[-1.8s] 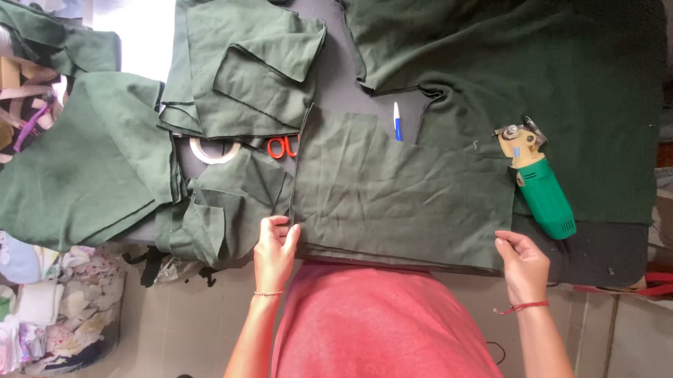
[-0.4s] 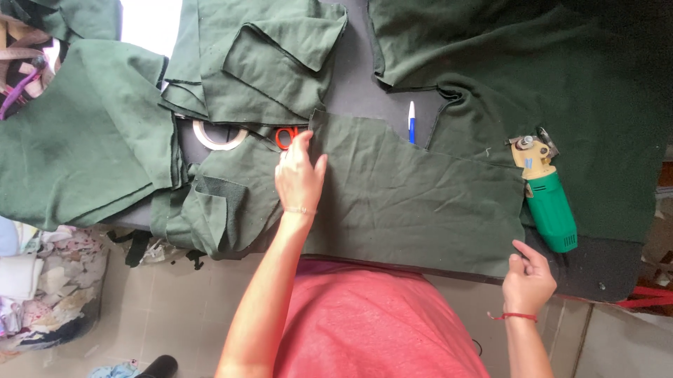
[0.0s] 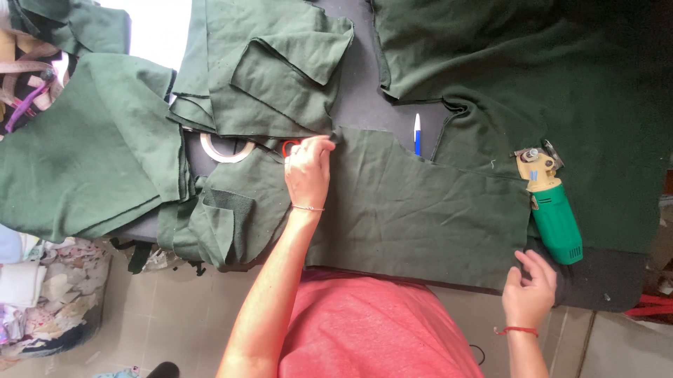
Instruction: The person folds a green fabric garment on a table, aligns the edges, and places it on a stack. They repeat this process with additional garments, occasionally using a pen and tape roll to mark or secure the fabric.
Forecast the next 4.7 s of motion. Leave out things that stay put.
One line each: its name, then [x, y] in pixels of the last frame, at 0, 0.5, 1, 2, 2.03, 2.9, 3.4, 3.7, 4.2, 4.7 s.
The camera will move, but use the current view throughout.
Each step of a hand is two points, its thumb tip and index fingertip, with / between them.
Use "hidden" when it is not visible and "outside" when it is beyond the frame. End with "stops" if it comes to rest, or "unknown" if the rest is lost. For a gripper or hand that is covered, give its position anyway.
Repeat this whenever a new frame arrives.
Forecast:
stack of green fabric panels: [421, 215] [423, 218] [423, 211] [423, 211] [423, 211] [423, 211] [423, 211] [423, 211] [410, 213] [382, 203]
small green pocket piece: [244, 208] [244, 208] [244, 208] [244, 208] [244, 208] [245, 202] [252, 209] [417, 206] [423, 216] [423, 216]
left hand: [326, 148]/[330, 148] [343, 169]/[354, 178] [391, 199]/[383, 165] [209, 232]/[191, 217] [217, 228]/[202, 216] [199, 203]/[200, 199] [101, 243]/[125, 202] [247, 242]/[234, 236] [452, 261]/[451, 228] [326, 218]/[330, 204]
right hand: [519, 271]/[520, 252] [509, 257]/[507, 244] [417, 226]/[425, 201] [288, 189]/[293, 175] [287, 189]/[294, 175] [271, 191]/[280, 176] [288, 207]/[299, 202] [454, 241]/[474, 218] [504, 255]/[514, 259] [372, 249]/[384, 228]

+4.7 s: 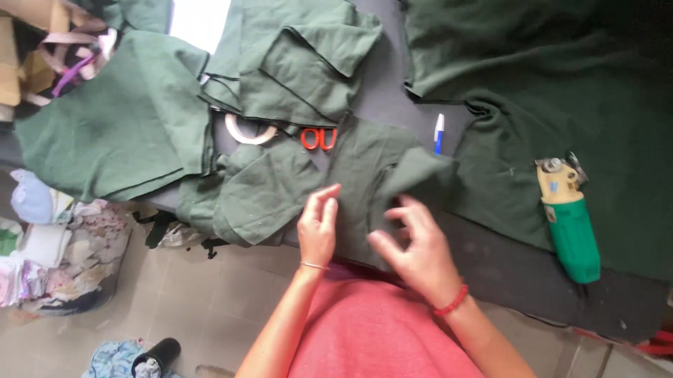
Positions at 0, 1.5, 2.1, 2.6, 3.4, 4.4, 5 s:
stack of green fabric panels: [389, 194] [376, 182] stops
blue and white pen: [439, 135] [434, 197] [450, 196] [450, 194] [387, 230] [420, 231] [485, 225]
roll of masking tape: [251, 123] [349, 225] [358, 223] [360, 222] [318, 198] [242, 158] [279, 124]
small masking tape label: hidden hidden hidden hidden [352, 206] [389, 217] [410, 200]
left hand: [332, 201]/[337, 188] [347, 239]/[336, 237] [355, 238]/[344, 238] [355, 236]/[343, 236] [348, 202]/[348, 194] [243, 154]/[250, 146] [297, 140]/[294, 115]
right hand: [372, 233]/[386, 214] [361, 191]/[374, 211] [374, 185]/[384, 211] [373, 185]/[384, 212] [359, 195]/[361, 203] [395, 214]/[397, 216] [465, 222]/[485, 227]

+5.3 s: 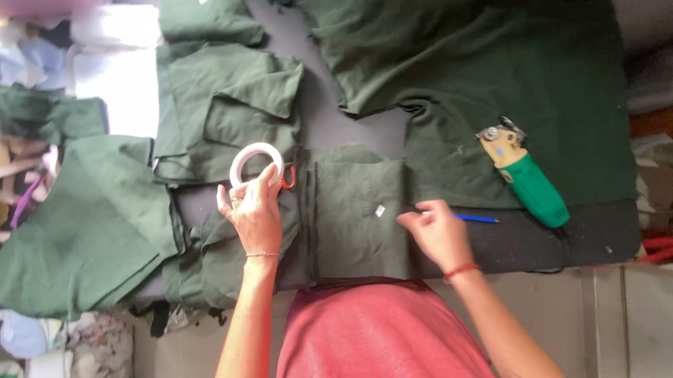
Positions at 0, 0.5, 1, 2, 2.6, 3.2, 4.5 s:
stack of green fabric panels: [357, 218] [467, 137] [530, 57] stops
roll of masking tape: [257, 170] [280, 178] [345, 176] [329, 136] stops
green fabric panel: [84, 231] [84, 231] [84, 231] [84, 231] [77, 233] [82, 260] [280, 209]
small masking tape label: [380, 211] [503, 95] [549, 71] stops
left hand: [281, 185]/[274, 167] [296, 197]/[293, 180] [357, 199]/[363, 185] [181, 255]/[155, 232] [129, 250]/[132, 235] [89, 344]/[133, 264] [231, 174]/[219, 163]
right hand: [401, 218]/[419, 211] [518, 91]/[502, 102] [530, 132]/[540, 126] [334, 203]/[330, 193] [304, 220]/[303, 213] [102, 263]/[105, 243] [399, 202]/[404, 175]

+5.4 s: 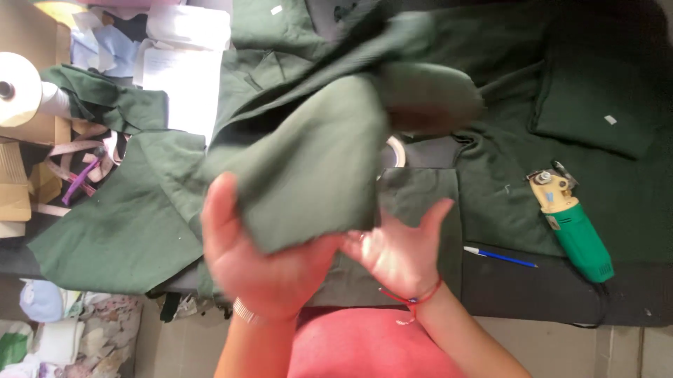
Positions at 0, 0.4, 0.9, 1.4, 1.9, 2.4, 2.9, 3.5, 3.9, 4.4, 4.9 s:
green fabric panel: [316, 147] [378, 288] [359, 238] [349, 253] [349, 249] [359, 197] [352, 249] [359, 251] [357, 248] stops
left hand: [311, 222]/[238, 178] [234, 317]/[258, 291] [228, 292]/[232, 264] [259, 295]/[244, 284] [263, 298]/[250, 300] [199, 231]/[188, 246] [261, 295]/[254, 294] [256, 299]/[250, 303] [260, 300]/[255, 303] [263, 296]/[255, 300] [264, 292]/[255, 299]
right hand: [447, 199]/[352, 196] [523, 286]/[543, 257] [523, 283]/[525, 269] [443, 302]/[439, 289] [445, 296]/[445, 283] [535, 215]/[547, 196] [455, 301]/[455, 283] [457, 304]/[458, 285] [457, 300]/[457, 285] [441, 194]/[448, 186] [445, 199]/[462, 185]

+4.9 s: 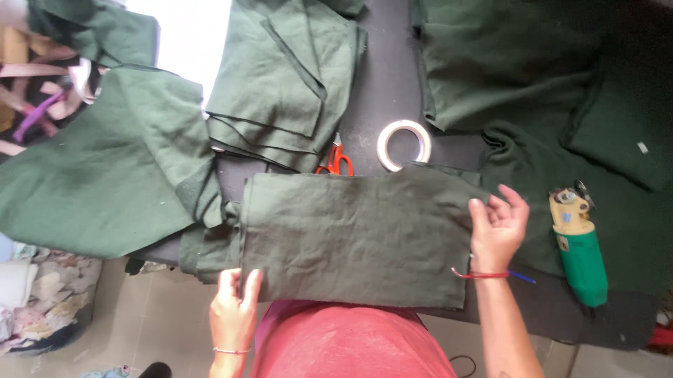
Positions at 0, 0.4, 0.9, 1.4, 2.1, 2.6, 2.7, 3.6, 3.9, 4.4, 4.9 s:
green fabric panel: [357, 239] [369, 245] [334, 237] [111, 177] [120, 172] stops
green fabric panel: [273, 73] [273, 73] [273, 73] [273, 73] [256, 36] [229, 58] [217, 53] [275, 72] [399, 289] [366, 246] [372, 244]
left hand: [257, 276]/[246, 280] [275, 276]/[263, 276] [226, 269]/[238, 251] outside [263, 88]/[251, 62] [235, 119]/[250, 98] [252, 137]/[271, 112] [146, 83]/[164, 61] [207, 263]/[213, 264] [265, 216]/[253, 206] [265, 221]/[253, 209]
right hand: [468, 204]/[491, 193] [452, 238]/[463, 245] [374, 211]/[379, 170] [218, 143]/[219, 108] [264, 74]/[258, 63] [342, 101]/[356, 92] [336, 103]/[357, 90] [442, 113]/[420, 70] [587, 275]/[603, 270] [474, 216]/[479, 209] [465, 225]/[474, 216]

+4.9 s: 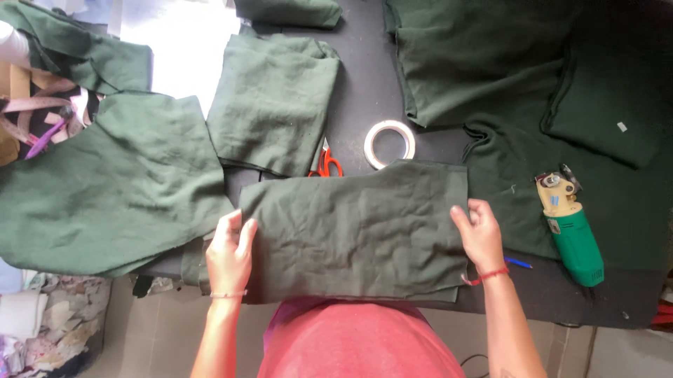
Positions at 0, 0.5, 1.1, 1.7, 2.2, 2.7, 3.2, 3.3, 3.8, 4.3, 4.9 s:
blue and white pen: [515, 262] [515, 262] [515, 262] [515, 262] [515, 262] [515, 262] [515, 262] [515, 262] [515, 262] [515, 262] [489, 251]
green fabric panel: [355, 233] [361, 236] [355, 241] [347, 252] [347, 252] [347, 252] [347, 252] [347, 252] [347, 252] [347, 252] [356, 250]
small green pocket piece: hidden hidden hidden hidden [370, 231] [370, 231] [369, 230] [370, 230] [333, 232] [390, 259] [390, 237]
small green pocket piece: hidden hidden hidden hidden [271, 239] [271, 239] [280, 235] [280, 236] [226, 259] [385, 262] [398, 244]
left hand: [254, 223]/[241, 213] [245, 252]/[239, 254] [256, 261]/[228, 246] [265, 229]/[246, 224] [252, 260]/[230, 246] [254, 257]/[229, 246] [273, 266]/[268, 262] [271, 268]/[265, 263] [195, 266]/[185, 261] [342, 264]/[335, 255] [284, 256]/[257, 253]
right hand: [452, 211]/[460, 202] [452, 262]/[470, 273] [456, 267]/[468, 256] [285, 225]/[287, 213] [376, 224]/[379, 211] [380, 226]/[383, 211] [379, 230]/[381, 216] [377, 231]/[379, 216] [320, 242]/[332, 250] [409, 264]/[402, 233] [494, 265]/[503, 254]

